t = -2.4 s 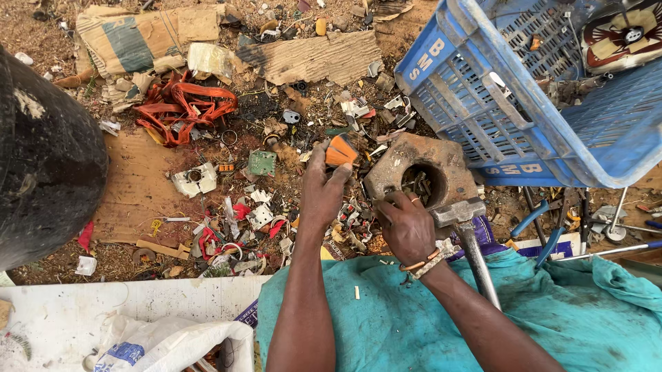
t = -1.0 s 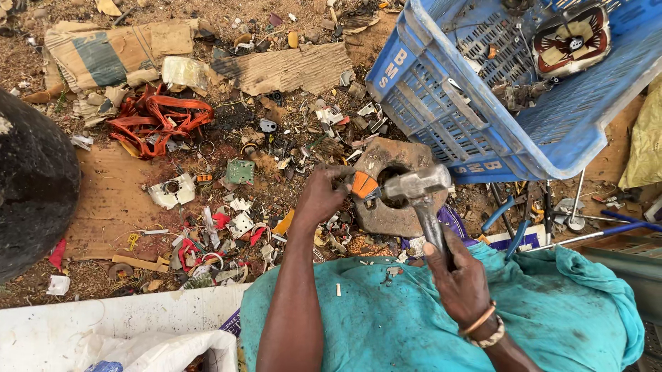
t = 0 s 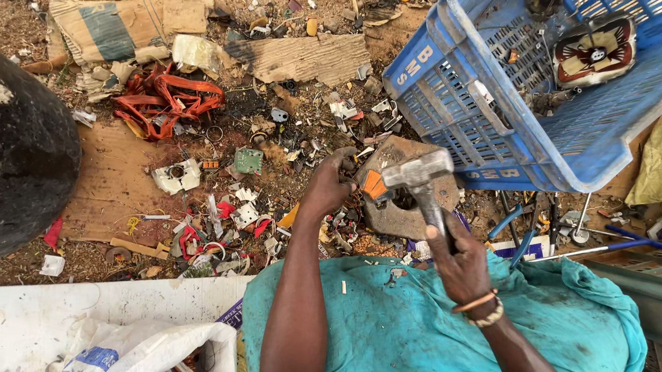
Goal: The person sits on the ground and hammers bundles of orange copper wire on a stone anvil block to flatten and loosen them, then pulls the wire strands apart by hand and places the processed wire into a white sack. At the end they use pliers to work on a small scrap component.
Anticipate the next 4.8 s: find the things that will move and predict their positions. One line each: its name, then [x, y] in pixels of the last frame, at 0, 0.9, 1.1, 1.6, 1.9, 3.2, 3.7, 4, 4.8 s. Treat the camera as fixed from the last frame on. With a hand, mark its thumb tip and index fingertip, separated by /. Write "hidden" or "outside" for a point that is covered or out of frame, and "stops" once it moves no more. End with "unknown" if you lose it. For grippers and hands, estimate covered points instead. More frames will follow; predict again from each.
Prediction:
steel hammer: [430, 210] [414, 204] [415, 206] [431, 210] [414, 214] [451, 291] stops
orange copper wire coil: [373, 185] [376, 190] [374, 188] [370, 177] [366, 177] [369, 181] [355, 178] [361, 179] [361, 143]
dark gray core fragment: hidden hidden hidden hidden hidden [392, 183] [373, 173] [381, 180] [255, 120]
left hand: [352, 190]/[355, 153] [350, 190]/[356, 155] [350, 186]/[358, 152] [348, 181]/[351, 154] [345, 184]/[356, 165] [375, 196]/[371, 172] [364, 173]/[366, 168] [372, 173]/[372, 167] [366, 149]/[354, 131]
right hand: [429, 233]/[436, 211] [414, 224]/[426, 203] [413, 220]/[423, 200] [427, 230]/[431, 209] [406, 223]/[415, 206] [386, 194]/[391, 173] [407, 194]/[397, 182] [388, 181]/[387, 176] [385, 180]/[356, 107]

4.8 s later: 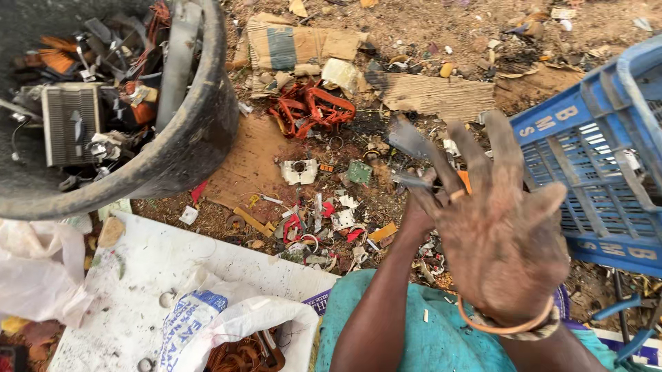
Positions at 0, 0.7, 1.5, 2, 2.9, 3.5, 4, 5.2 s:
orange copper wire coil: [464, 182] [485, 226] [479, 225] [473, 222] [480, 233] [464, 231] [462, 243] [444, 213]
left hand: [469, 190]/[460, 169] [469, 213]/[473, 207] [483, 222]/[474, 212] [472, 213]/[461, 209] [474, 219]/[473, 204] [469, 205]/[471, 195] [448, 197]/[446, 201] [447, 212]/[447, 210]
right hand: [529, 219]/[506, 148] [496, 234]/[504, 222] [492, 248]/[529, 233] [478, 252]/[486, 241] [494, 230]/[504, 218] [477, 245]/[481, 240] [487, 234]/[489, 227] [497, 243]/[514, 228]

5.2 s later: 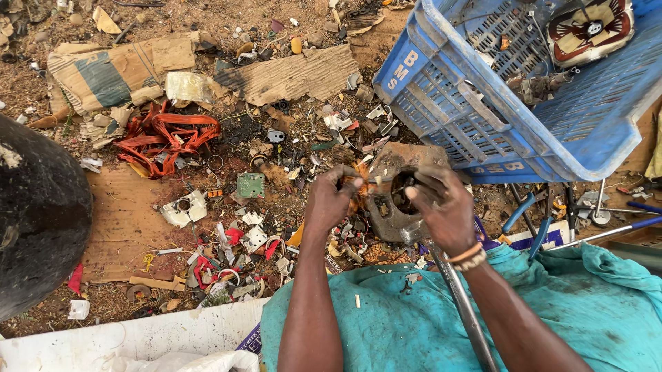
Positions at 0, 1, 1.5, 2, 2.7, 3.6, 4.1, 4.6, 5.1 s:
steel hammer: [449, 277] [449, 277] [449, 277] [432, 257] [423, 211] [443, 254] [454, 292] stops
orange copper wire coil: [358, 186] [355, 182] [360, 180] [362, 183] [365, 182] [363, 185] [375, 214] [450, 238] [468, 229]
left hand: [359, 184]/[359, 182] [363, 183]/[355, 176] [358, 182]/[352, 180] [351, 184]/[350, 179] [357, 183]/[354, 179] [372, 193]/[353, 161] [378, 230]/[375, 214] [473, 242]/[458, 225] [482, 224]/[471, 210]
right hand: [411, 195]/[420, 176] [382, 187]/[380, 178] [432, 186]/[459, 148] [429, 266]/[426, 274] [413, 226]/[418, 219] [445, 264]/[434, 267] [421, 248]/[432, 209] [471, 246]/[459, 230] [483, 236]/[470, 217]

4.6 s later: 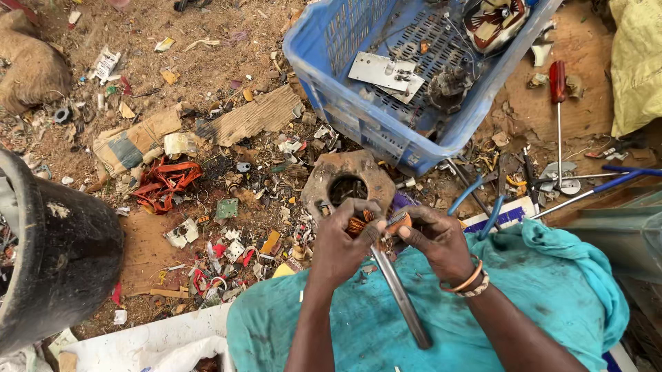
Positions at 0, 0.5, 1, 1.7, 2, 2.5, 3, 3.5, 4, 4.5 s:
orange copper wire coil: [376, 225] [396, 215] [391, 222] [402, 221] [399, 231] [393, 232] [398, 231] [389, 239] [401, 232] [401, 235]
left hand: [383, 224]/[375, 212] [400, 208]/[391, 198] [396, 220]/[388, 208] [394, 217]/[387, 208] [402, 228]/[400, 212] [372, 223]/[368, 220] [392, 227]/[390, 215] [355, 221]/[361, 215] [389, 230]/[383, 225] [389, 227]/[386, 225]
right hand: [403, 230]/[397, 218] [416, 220]/[407, 205] [407, 225]/[405, 209] [407, 226]/[409, 214] [401, 235]/[406, 208] [401, 234]/[403, 204] [399, 235]/[400, 201] [401, 233]/[393, 213] [403, 233]/[400, 216] [402, 234]/[401, 220]

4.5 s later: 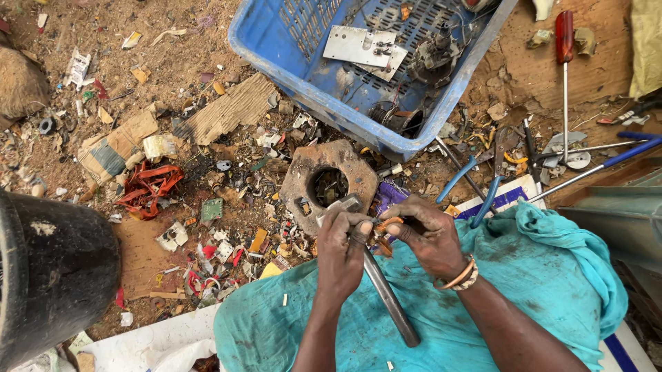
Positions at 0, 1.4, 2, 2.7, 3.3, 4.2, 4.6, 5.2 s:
orange copper wire coil: [384, 231] [388, 228] [386, 221] [380, 227] [368, 229] [386, 225] [385, 217] [378, 221]
left hand: [370, 224]/[368, 222] [379, 235]/[367, 219] [378, 232]/[375, 223] [367, 219]/[363, 218] [313, 227]/[325, 229] [336, 237]/[334, 219] [381, 225]/[375, 210] [372, 227]/[344, 199]
right hand: [386, 230]/[385, 214] [395, 223]/[394, 205] [394, 219]/[391, 208] [392, 221]/[389, 214] [393, 222]/[390, 213] [408, 217]/[404, 203] [398, 222]/[396, 208] [387, 225]/[387, 212]

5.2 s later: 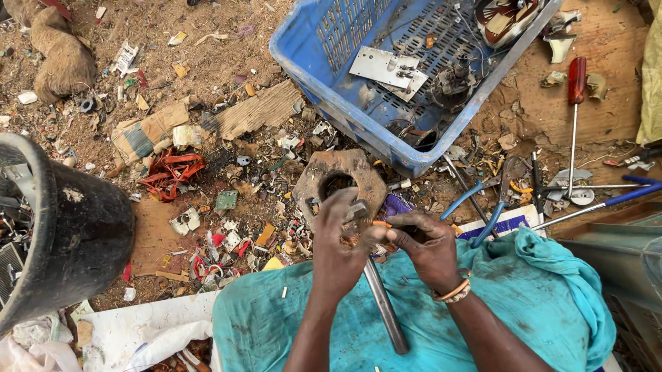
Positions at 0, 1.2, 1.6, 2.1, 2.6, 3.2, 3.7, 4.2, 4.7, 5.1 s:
orange copper wire coil: [381, 229] [379, 231] [374, 228] [367, 229] [365, 238] [368, 230] [368, 223] [368, 217] [385, 207] [373, 210]
left hand: [375, 231]/[352, 202] [371, 239]/[361, 225] [357, 224]/[350, 217] [361, 231]/[356, 218] [305, 215]/[326, 216] [373, 252]/[371, 231] [348, 234]/[354, 221] [362, 226]/[349, 227] [374, 246]/[365, 242] [376, 237]/[368, 232]
right hand: [389, 234]/[391, 222] [381, 239]/[382, 219] [386, 239]/[382, 227] [390, 238]/[381, 224] [391, 241]/[381, 225] [387, 240]/[387, 229] [383, 250]/[379, 236] [385, 239]/[382, 216] [397, 225]/[399, 214] [391, 233]/[389, 220]

